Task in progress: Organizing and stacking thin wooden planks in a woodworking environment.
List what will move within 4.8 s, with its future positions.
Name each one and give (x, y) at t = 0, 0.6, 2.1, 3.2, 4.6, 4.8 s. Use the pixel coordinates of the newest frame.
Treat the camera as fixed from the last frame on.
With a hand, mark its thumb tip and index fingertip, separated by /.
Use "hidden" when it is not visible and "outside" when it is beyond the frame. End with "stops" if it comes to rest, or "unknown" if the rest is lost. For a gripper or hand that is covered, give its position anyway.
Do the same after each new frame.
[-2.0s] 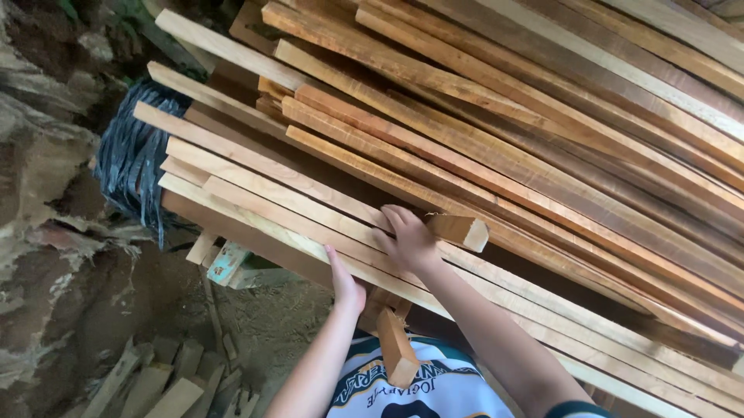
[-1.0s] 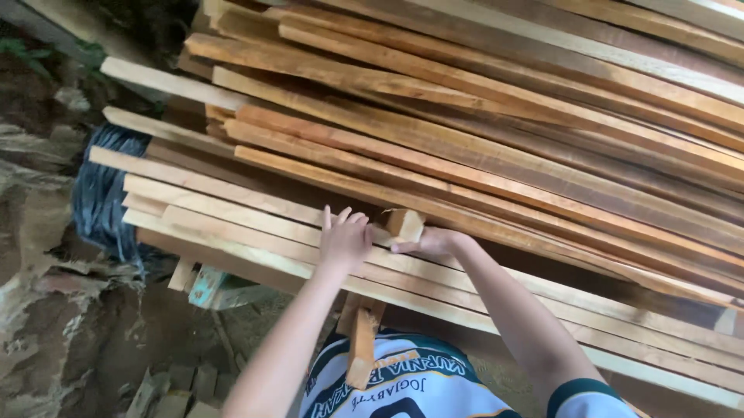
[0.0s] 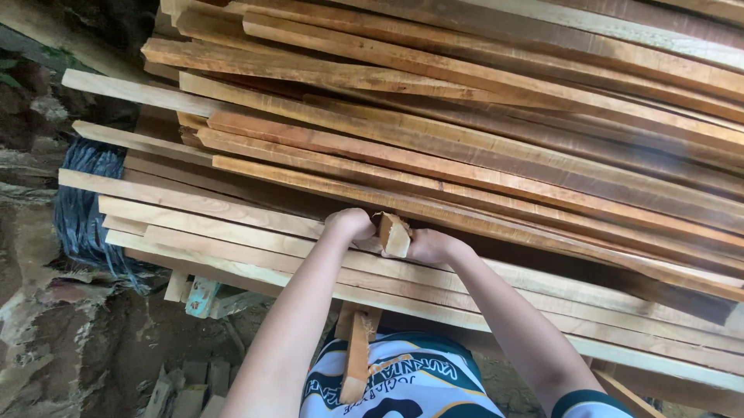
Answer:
bundle of pale wooden planks: (442, 290) (440, 290) (465, 299) (475, 293) stops
left hand: (366, 228)/(362, 231) (364, 223)/(357, 228) (477, 343)/(489, 271) (501, 316)/(493, 264) (502, 316)/(494, 264) (503, 310)/(492, 261)
right hand: (399, 257)/(409, 248) (395, 253)/(410, 249) (493, 268)/(500, 274) (479, 256)/(487, 255) (490, 256)/(494, 255) (493, 256)/(497, 254)

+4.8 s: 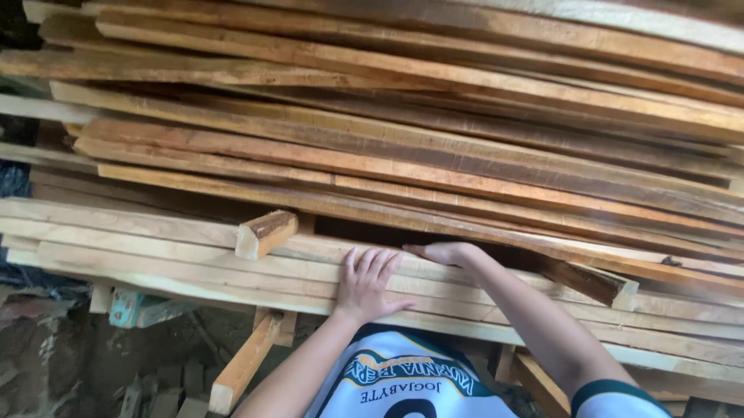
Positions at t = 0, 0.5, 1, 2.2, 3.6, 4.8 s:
left hand: (416, 302)/(401, 254) (418, 285)/(393, 254) (415, 289)/(391, 255) (416, 288)/(395, 254) (417, 284)/(396, 246) (368, 316)/(389, 265)
right hand: (402, 248)/(420, 245) (399, 247)/(415, 249) (398, 253)/(419, 243) (420, 250)/(437, 255) (396, 242)/(406, 246) (418, 327)/(417, 270)

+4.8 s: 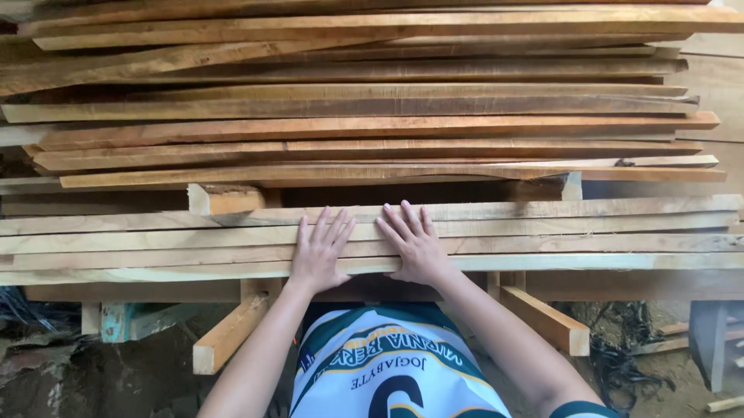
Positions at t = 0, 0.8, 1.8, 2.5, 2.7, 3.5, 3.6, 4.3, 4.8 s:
bundle of pale wooden planks: (355, 240) (314, 256) (290, 255) (331, 252) (320, 255) (319, 247) (317, 249) (319, 249) (308, 246)
left hand: (345, 277)/(353, 221) (221, 308)/(211, 293) (116, 256)/(179, 263) (230, 273)/(239, 259) (221, 275)/(231, 260) (206, 269)/(221, 258) (204, 267)/(221, 257) (172, 266)/(194, 256) (164, 274)/(194, 261)
right hand: (392, 276)/(378, 218) (259, 274)/(234, 249) (123, 222)/(185, 214) (148, 239)/(150, 204) (174, 303)/(156, 264) (190, 272)/(159, 261) (185, 271)/(158, 261) (182, 273)/(156, 259) (188, 269)/(159, 258)

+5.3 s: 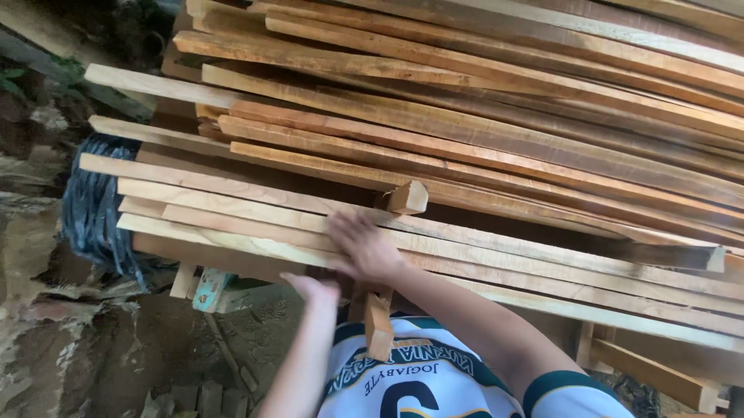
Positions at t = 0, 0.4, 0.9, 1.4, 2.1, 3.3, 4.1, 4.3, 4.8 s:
bundle of pale wooden planks: (451, 262) (449, 261) (454, 256) (456, 257) (490, 267) (484, 262) (461, 256) (456, 256) (449, 257)
left hand: (271, 265)/(308, 257) (289, 255)/(319, 242) (315, 229)/(329, 257) (372, 298)/(372, 305) (444, 251)/(435, 255) (450, 260)/(430, 269) (454, 259)/(450, 259) (452, 250)/(435, 257) (440, 252)/(426, 258)
right hand: (331, 269)/(327, 231) (319, 207)/(355, 213) (346, 231)/(344, 204) (505, 310)/(494, 319) (587, 286)/(544, 285) (545, 274)/(549, 261) (494, 246)/(486, 231) (482, 244)/(478, 237) (472, 239)/(468, 233)

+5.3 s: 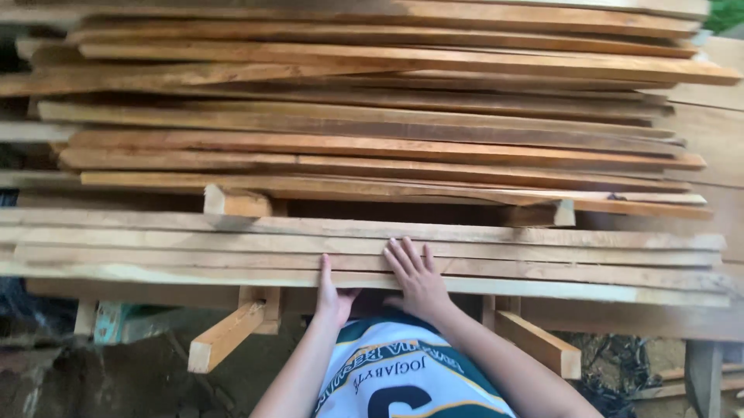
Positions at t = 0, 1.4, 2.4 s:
left hand: (322, 247)/(334, 257) (351, 286)/(351, 226) (349, 275)/(348, 230)
right hand: (386, 306)/(384, 250) (388, 299)/(386, 232) (343, 275)/(375, 229)

